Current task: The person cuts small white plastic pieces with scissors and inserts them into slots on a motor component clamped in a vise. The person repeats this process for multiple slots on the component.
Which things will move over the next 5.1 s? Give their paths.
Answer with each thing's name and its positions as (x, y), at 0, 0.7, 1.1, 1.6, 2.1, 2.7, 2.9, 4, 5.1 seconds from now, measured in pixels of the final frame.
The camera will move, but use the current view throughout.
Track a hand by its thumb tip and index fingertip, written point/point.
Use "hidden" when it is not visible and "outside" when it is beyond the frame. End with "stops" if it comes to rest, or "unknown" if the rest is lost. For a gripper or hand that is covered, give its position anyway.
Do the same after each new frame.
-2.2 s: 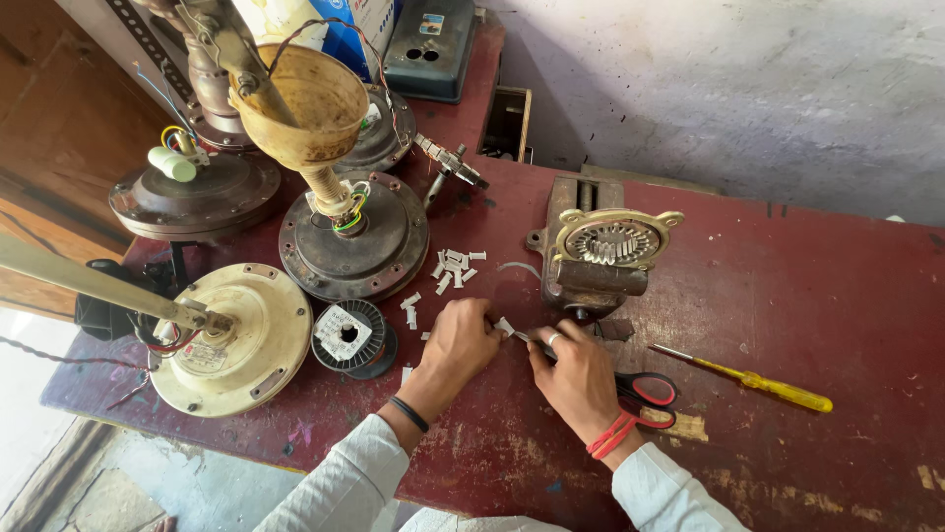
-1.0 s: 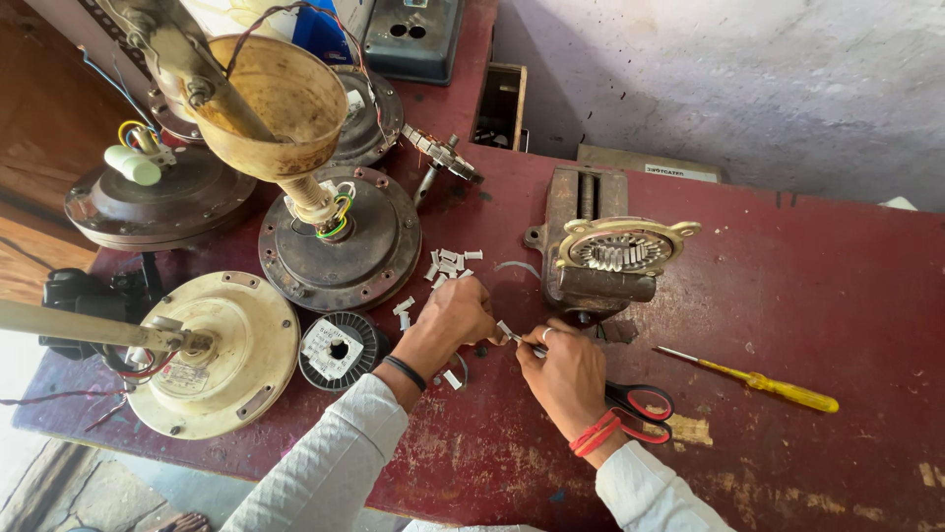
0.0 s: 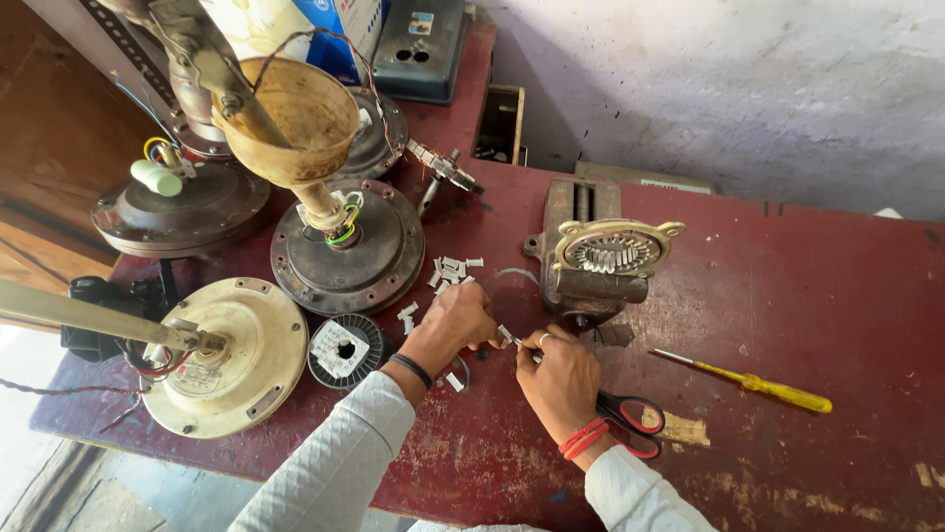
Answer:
red and black scissors: (595, 396) (588, 394) (613, 390) (605, 359) (609, 358) (616, 363) (608, 351) (609, 363) (609, 390)
small white plastic piece: (505, 335) (490, 344) (491, 348) (503, 342) (507, 343) (507, 342) (506, 341) (511, 339) (499, 344)
left hand: (499, 344)/(480, 333) (483, 348)/(500, 336) (482, 347)/(479, 338) (495, 338)/(495, 327) (506, 321)/(497, 309) (516, 333)/(489, 306) (517, 332)/(486, 297) (504, 312)/(498, 304) (499, 352)/(481, 344)
right hand: (523, 349)/(530, 348) (529, 347)/(535, 344) (537, 353)/(537, 347) (534, 351)/(529, 343) (542, 353)/(535, 350) (542, 349)/(535, 346) (548, 356)/(523, 337) (548, 367)/(533, 352) (522, 359)/(533, 355)

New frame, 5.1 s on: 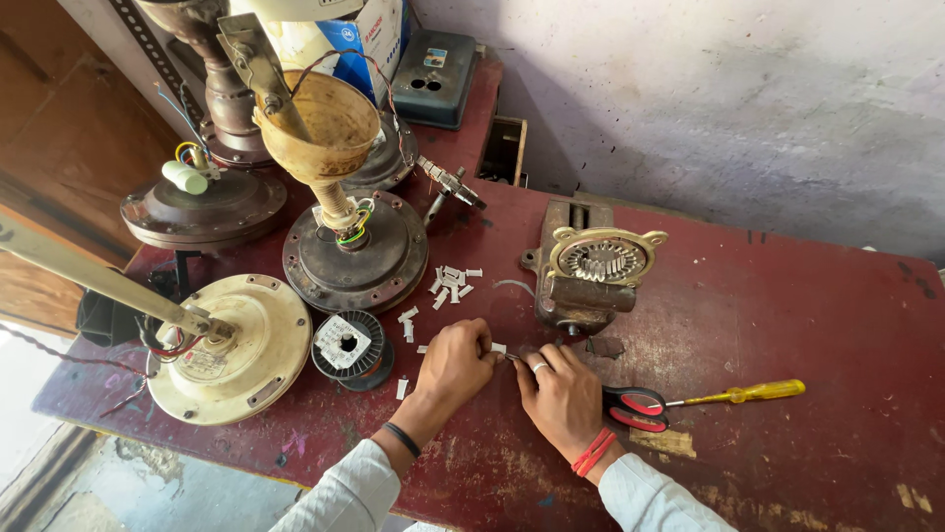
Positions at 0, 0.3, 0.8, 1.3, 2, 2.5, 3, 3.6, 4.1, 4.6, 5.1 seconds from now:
red and black scissors: (602, 396) (600, 386) (599, 380) (603, 380) (600, 394) (609, 412) (609, 420) (602, 423) (597, 421) (591, 386) (591, 387)
left hand: (497, 356)/(481, 348) (494, 348)/(483, 330) (501, 356)/(479, 330) (508, 348)/(489, 322) (501, 351)/(492, 337) (498, 361)/(488, 345) (498, 357)/(499, 357) (486, 364)/(495, 358) (484, 354)/(489, 335) (495, 357)/(498, 343) (492, 359)/(501, 342)
right hand: (519, 363)/(530, 361) (516, 358)/(528, 358) (521, 357)/(530, 359) (527, 343)/(534, 344) (525, 348)/(532, 355) (530, 368)/(543, 372) (531, 371)/(547, 382) (529, 370)/(537, 371) (528, 367)/(530, 360) (528, 374)/(521, 352) (526, 371)/(522, 358)

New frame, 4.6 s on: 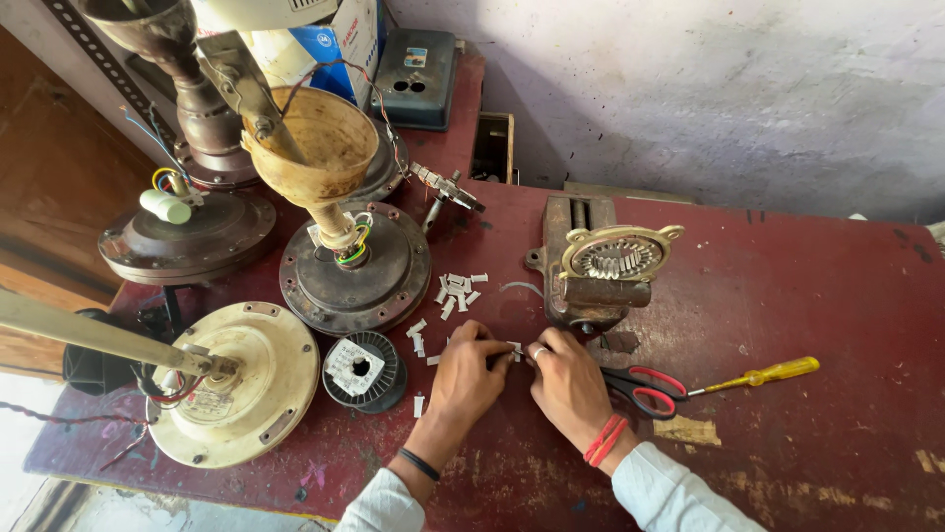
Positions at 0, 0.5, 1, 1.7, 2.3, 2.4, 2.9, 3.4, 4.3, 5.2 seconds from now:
red and black scissors: (608, 378) (610, 380) (612, 354) (609, 350) (617, 385) (619, 392) (611, 378) (601, 363) (605, 354) (605, 375)
left hand: (508, 358)/(509, 344) (505, 360)/(512, 343) (509, 356)/(513, 336) (512, 348)/(512, 330) (521, 357)/(506, 343) (518, 352)/(506, 341) (517, 388)/(511, 352) (519, 387)/(513, 351) (531, 400)/(509, 340) (535, 404)/(513, 340)
right hand: (543, 372)/(534, 351) (541, 370)/(536, 357) (542, 352)/(532, 341) (554, 355)/(539, 337) (550, 356)/(548, 337) (553, 354)/(551, 342) (536, 348)/(535, 340) (529, 347)/(525, 344) (535, 342)/(534, 338) (533, 341)/(535, 337)

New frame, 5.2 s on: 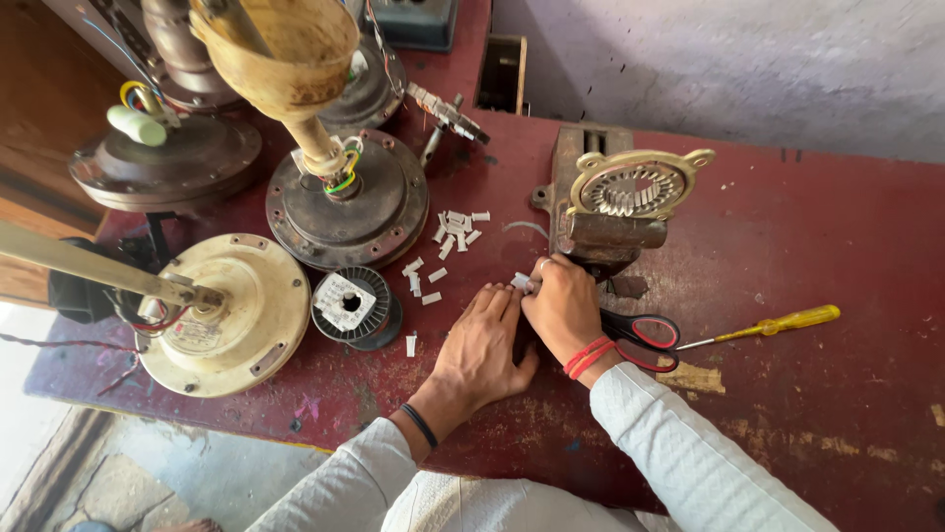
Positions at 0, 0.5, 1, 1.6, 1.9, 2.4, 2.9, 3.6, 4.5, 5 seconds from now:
red and black scissors: (605, 322) (608, 321) (695, 384) (717, 388) stops
small white plastic piece: (521, 282) (524, 289) (521, 310) (564, 307) (562, 310) (557, 306) (561, 307) (569, 301) (569, 295) (588, 261)
left hand: (532, 351)/(512, 286) (525, 345)/(513, 290) (520, 328)/(514, 287) (556, 304)/(563, 305) (554, 296)/(568, 312) (549, 298)/(552, 287) (559, 315)/(561, 297) (564, 302)/(563, 270) (564, 295)/(566, 289) (570, 293)/(560, 269)
right hand: (533, 288)/(536, 284) (526, 294)/(534, 292) (608, 346)/(609, 339) (590, 339)/(592, 293) (573, 314)/(572, 302) (562, 323)/(564, 295) (570, 314)/(568, 301) (563, 315)/(563, 290) (574, 301)/(568, 292) (593, 270)/(590, 267)

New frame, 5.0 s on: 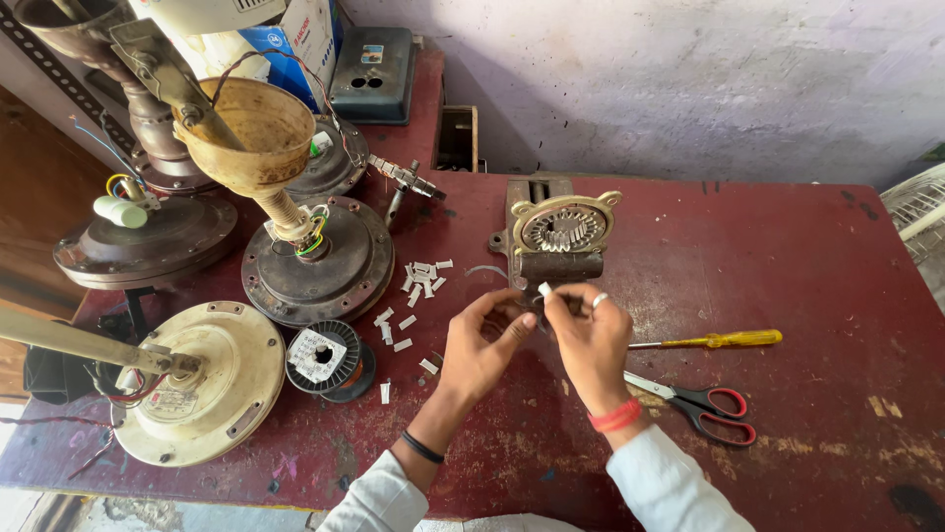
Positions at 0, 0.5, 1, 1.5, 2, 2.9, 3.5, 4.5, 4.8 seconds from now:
small white plastic piece: (545, 290) (545, 251) (543, 245) stops
left hand: (532, 320)/(521, 299) (530, 353)/(525, 341) stops
right hand: (550, 297)/(547, 295) (546, 258)/(547, 260) (545, 252)/(547, 258) (545, 247)/(542, 258) (530, 257)/(536, 255) (544, 258)/(544, 259) (539, 253)/(544, 253) (525, 264)/(537, 250) (533, 257)/(538, 259)

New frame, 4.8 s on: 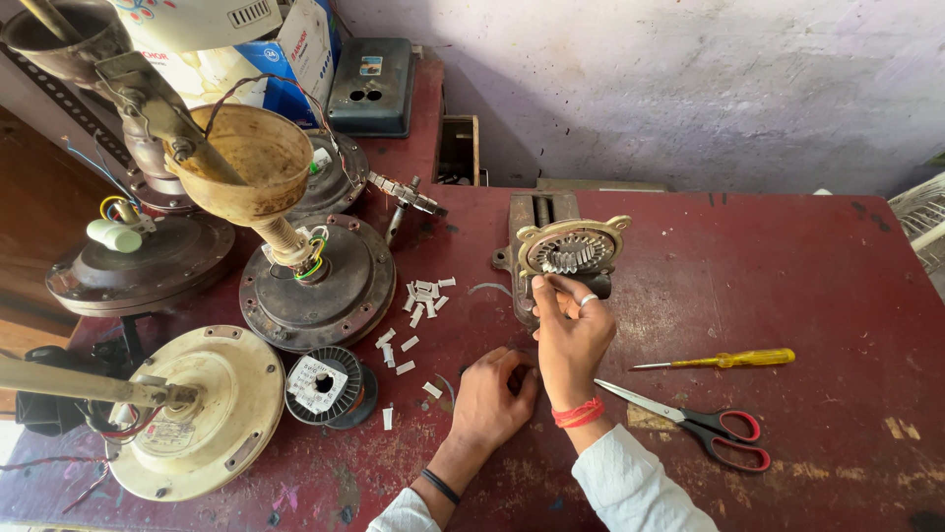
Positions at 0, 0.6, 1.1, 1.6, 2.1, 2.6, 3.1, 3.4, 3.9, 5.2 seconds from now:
left hand: (531, 376)/(528, 367) (532, 374)/(530, 366) (547, 286)/(519, 236) (557, 279)/(544, 250) (551, 272)/(543, 252) (548, 273)/(542, 251) (542, 277)/(533, 247) (540, 280)/(532, 247) (539, 282)/(521, 240) (405, 368)/(409, 358)
right hand: (538, 280)/(542, 279) (566, 300)/(573, 296) (570, 276)/(593, 231) (571, 271)/(588, 244) (569, 272)/(586, 247) (569, 272)/(587, 245) (568, 273)/(586, 238) (566, 277)/(585, 244) (568, 276)/(590, 236) (625, 418)/(629, 393)

